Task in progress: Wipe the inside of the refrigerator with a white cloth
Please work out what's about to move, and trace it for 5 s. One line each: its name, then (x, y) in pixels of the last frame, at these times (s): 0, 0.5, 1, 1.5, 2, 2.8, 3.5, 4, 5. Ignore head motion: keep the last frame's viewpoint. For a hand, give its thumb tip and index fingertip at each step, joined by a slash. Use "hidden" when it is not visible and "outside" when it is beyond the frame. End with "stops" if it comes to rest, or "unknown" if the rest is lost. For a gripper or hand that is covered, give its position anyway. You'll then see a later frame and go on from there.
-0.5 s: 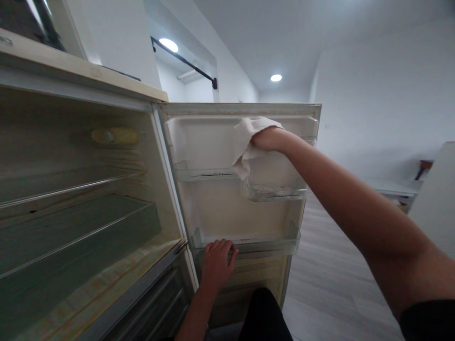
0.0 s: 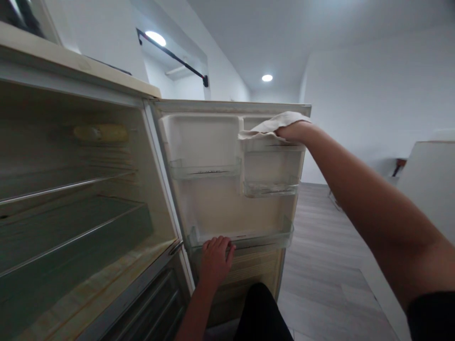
white cloth: (248, 133) (255, 126) (259, 146) (253, 150) (255, 148) (246, 152) (256, 173) (276, 176) (268, 179)

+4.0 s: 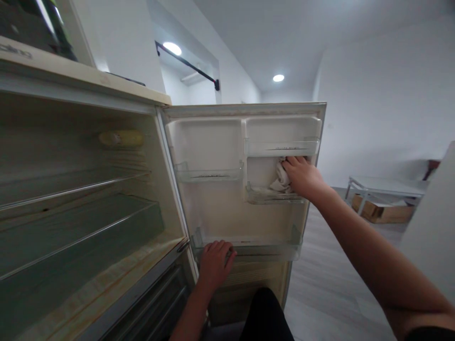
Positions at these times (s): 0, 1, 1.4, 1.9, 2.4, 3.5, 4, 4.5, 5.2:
white cloth: (282, 178) (273, 181) (273, 178) (256, 182) (265, 178) (246, 191) (253, 183) (257, 178) (263, 171)
left hand: (234, 252)/(233, 251) (234, 253)/(232, 253) (235, 252)/(233, 252) (236, 250)/(234, 250) (236, 250)/(234, 249) (233, 256)/(231, 256) (240, 244)/(238, 245) (239, 246)/(237, 246) (238, 248)/(236, 247)
right hand: (285, 175)/(280, 168) (280, 183)/(277, 179) (278, 181)/(277, 173) (264, 185)/(258, 182) (270, 178)/(267, 174) (253, 195)/(249, 191) (256, 186)/(255, 185) unknown

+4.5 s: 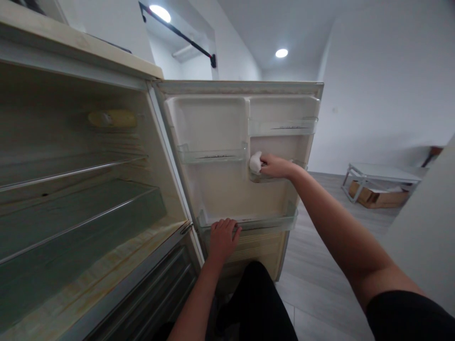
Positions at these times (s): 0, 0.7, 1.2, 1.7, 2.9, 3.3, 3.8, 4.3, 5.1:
white cloth: (258, 162) (264, 155) (252, 178) hidden (281, 165) (287, 177) (302, 171) (259, 157) (251, 166)
left hand: (239, 228)/(237, 228) (238, 229)/(236, 229) (238, 229)/(236, 230) (239, 228)/(234, 231) (244, 222)/(241, 218) (239, 228)/(235, 229) (235, 233)/(231, 236) stops

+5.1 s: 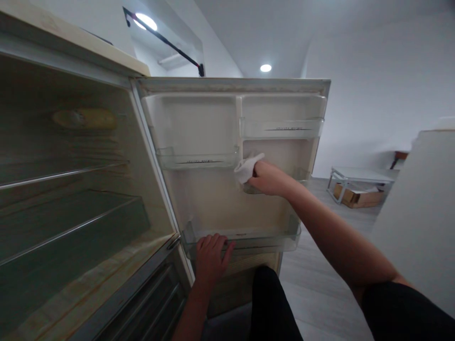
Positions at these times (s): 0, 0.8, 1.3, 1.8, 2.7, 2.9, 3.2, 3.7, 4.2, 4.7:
white cloth: (247, 169) (234, 186) (313, 202) (305, 203) (221, 199) (208, 198) (189, 197) (219, 194) (235, 207) (260, 209)
left hand: (232, 243)/(228, 244) (231, 245)/(227, 246) (232, 243)/(227, 246) (232, 243)/(227, 246) (233, 241)/(229, 243) (230, 243)/(229, 241) (233, 241)/(229, 243) (234, 241)/(230, 243) (232, 244)/(227, 247) (218, 236)/(214, 235)
right hand: (247, 178)/(246, 178) (240, 198)/(229, 180) (304, 216)/(305, 201) (307, 196)/(297, 185) unknown

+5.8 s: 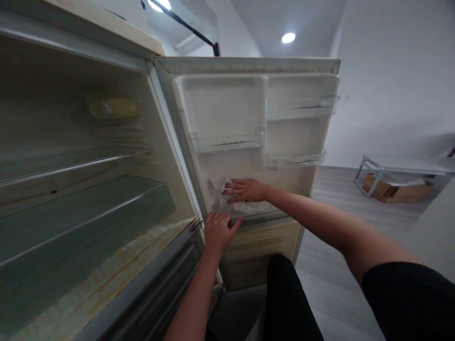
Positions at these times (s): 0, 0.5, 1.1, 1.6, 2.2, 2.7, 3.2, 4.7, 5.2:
white cloth: (227, 196) (288, 196) (220, 209) (287, 206) (224, 220) (249, 216) (279, 201) (306, 225) (280, 232)
upper refrigerator door: (250, 146) (255, 143) (256, 144) (257, 142) (262, 142) (261, 140) stops
left hand: (240, 217)/(231, 227) (239, 222)/(228, 230) (239, 222)/(228, 230) (238, 223)/(228, 231) (226, 234)/(213, 223) (225, 239)/(216, 224) (225, 237)/(219, 223) (225, 229)/(224, 222) (225, 230)/(225, 221)
right hand: (242, 200)/(229, 203) (294, 198)/(286, 200) (229, 220)/(226, 218) (290, 211)/(293, 215) (229, 221)/(218, 219) (257, 220)/(251, 221) (279, 206)/(275, 206) (301, 221)/(305, 217) (287, 222)/(277, 216)

